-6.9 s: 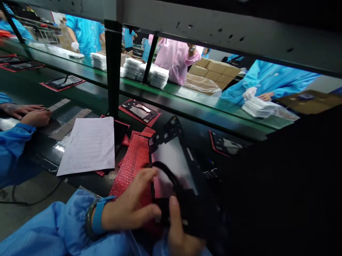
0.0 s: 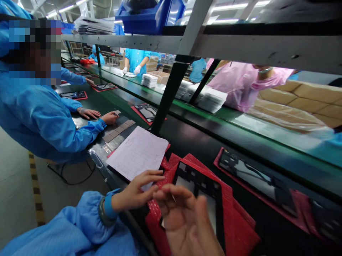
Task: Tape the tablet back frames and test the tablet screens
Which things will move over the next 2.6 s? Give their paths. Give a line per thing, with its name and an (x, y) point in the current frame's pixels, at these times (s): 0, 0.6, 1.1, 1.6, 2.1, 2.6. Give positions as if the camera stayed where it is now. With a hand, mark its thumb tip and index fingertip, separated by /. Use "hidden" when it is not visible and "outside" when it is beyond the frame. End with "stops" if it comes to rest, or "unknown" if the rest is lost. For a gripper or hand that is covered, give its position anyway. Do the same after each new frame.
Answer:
left hand: (159, 187)/(165, 180) (170, 192)/(171, 195) (173, 202)/(173, 204) (176, 197)/(172, 209) (179, 199)/(174, 198) (178, 198)/(175, 199)

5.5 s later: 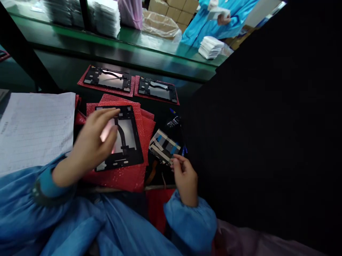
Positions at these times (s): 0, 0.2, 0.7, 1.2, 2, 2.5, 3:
orange flex cable: (153, 171) (153, 171) (155, 152) (146, 146) (142, 143) (142, 146) (140, 146)
left hand: (123, 130)/(120, 113) (134, 136)/(123, 119) (128, 137)/(136, 125) (135, 138)/(137, 139) (139, 141)/(138, 145) (138, 145)/(139, 144) (135, 142)/(137, 139)
right hand: (175, 159)/(173, 155) (164, 169)/(162, 162) (160, 150)/(153, 147) (147, 145)/(142, 142) (141, 147)/(138, 137) (144, 146)/(141, 147) (141, 145)/(139, 149)

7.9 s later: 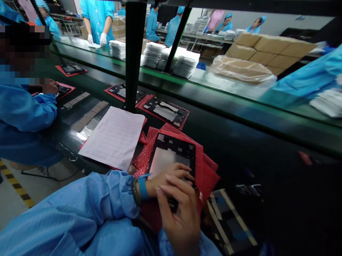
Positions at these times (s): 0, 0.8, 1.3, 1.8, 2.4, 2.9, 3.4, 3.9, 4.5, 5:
black-framed tablet screen: (171, 171) (186, 177) (250, 200) (190, 180) (177, 169) (185, 170) (191, 173) (189, 176) (193, 189) (208, 194)
orange flex cable: hidden (218, 204) (209, 222) hidden hidden hidden hidden hidden hidden hidden
left hand: (187, 179)/(190, 176) (156, 171)/(159, 158) (166, 212)/(179, 197) (166, 194)/(168, 187) (154, 174)/(159, 176) (160, 173)/(166, 181) (154, 171)/(170, 187) (150, 180)/(168, 196) (148, 187)/(166, 216) (157, 201)/(173, 232)
right hand: (163, 188)/(161, 185) (189, 207)/(186, 190) outside/(280, 231) outside/(210, 223) (212, 210)/(211, 197) (215, 214)/(210, 201) (243, 230)/(256, 219) (195, 215)/(198, 201) (230, 251)/(238, 224) (210, 220)/(229, 204)

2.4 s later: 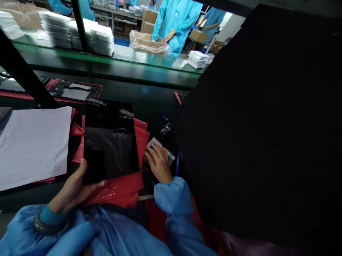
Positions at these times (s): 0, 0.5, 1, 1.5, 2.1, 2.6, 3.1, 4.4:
black-framed tablet screen: (110, 141) (114, 138) (117, 138) (115, 141) (120, 149) (122, 147) (125, 147) (113, 138)
left hand: (89, 157)/(97, 155) (90, 153)/(104, 156) (82, 155)/(106, 158) (79, 164)/(107, 167) (78, 171)/(110, 182) (78, 179)/(112, 190) (76, 171)/(108, 190) (75, 163)/(110, 177)
right hand: (147, 155)/(146, 147) (150, 156)/(147, 149) (162, 155)/(166, 144) (126, 166)/(124, 155) (141, 173)/(140, 154) (128, 163)/(130, 145) (159, 161)/(152, 144) (134, 194)/(136, 183)

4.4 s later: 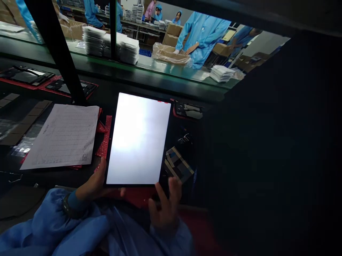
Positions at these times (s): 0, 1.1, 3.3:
black-framed tablet screen: (139, 139) (145, 145) (149, 146)
left hand: (105, 156)/(133, 175) (106, 158)/(140, 177) (119, 164)/(136, 177)
right hand: (153, 196)/(159, 185) (198, 162)/(191, 163) (190, 145)/(186, 146)

